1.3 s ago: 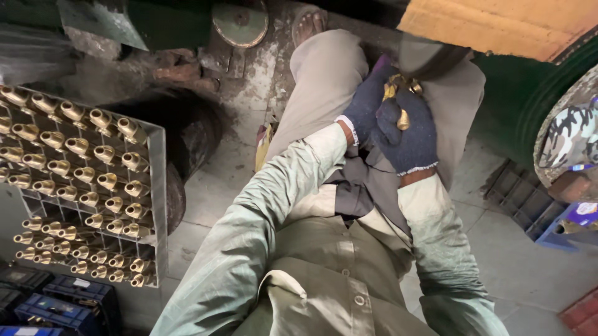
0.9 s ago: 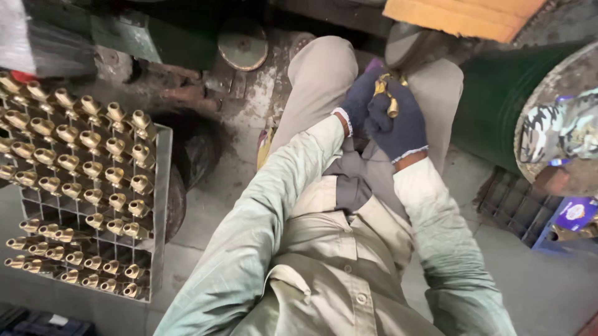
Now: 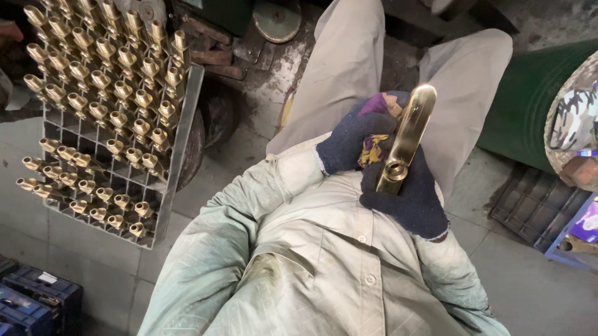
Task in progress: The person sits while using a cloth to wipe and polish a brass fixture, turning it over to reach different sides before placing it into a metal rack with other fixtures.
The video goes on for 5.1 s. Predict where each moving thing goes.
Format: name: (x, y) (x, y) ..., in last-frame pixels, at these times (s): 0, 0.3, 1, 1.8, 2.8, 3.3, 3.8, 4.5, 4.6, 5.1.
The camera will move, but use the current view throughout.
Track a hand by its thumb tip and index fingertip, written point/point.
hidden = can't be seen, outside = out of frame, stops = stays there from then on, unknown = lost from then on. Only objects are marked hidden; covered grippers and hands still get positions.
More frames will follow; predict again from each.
shiny brass faucet fixture: (407, 138) (409, 139) (431, 59) (431, 59) (416, 151) (416, 153) (419, 115) (429, 57) (428, 56) (415, 50)
purple and yellow cloth: (375, 142) (375, 143) (407, 58) (412, 52) (376, 153) (378, 156) (385, 125) (408, 63) (409, 63) (388, 73)
left hand: (389, 120)/(403, 102) (388, 123)/(410, 106) (418, 35)/(427, 43) (413, 28)/(428, 41) (392, 136)/(415, 119) (394, 138)/(418, 121) (400, 97)/(411, 90) (410, 33)/(429, 41) (412, 32)/(429, 40) (392, 41)/(407, 49)
right hand: (361, 201)/(384, 149) (363, 204)/(386, 146) (405, 82)/(412, 69) (400, 79)/(409, 56) (372, 211)/(389, 156) (373, 213)/(390, 158) (390, 159)/(400, 118) (409, 75)/(411, 67) (409, 76)/(411, 69) (410, 90)/(403, 68)

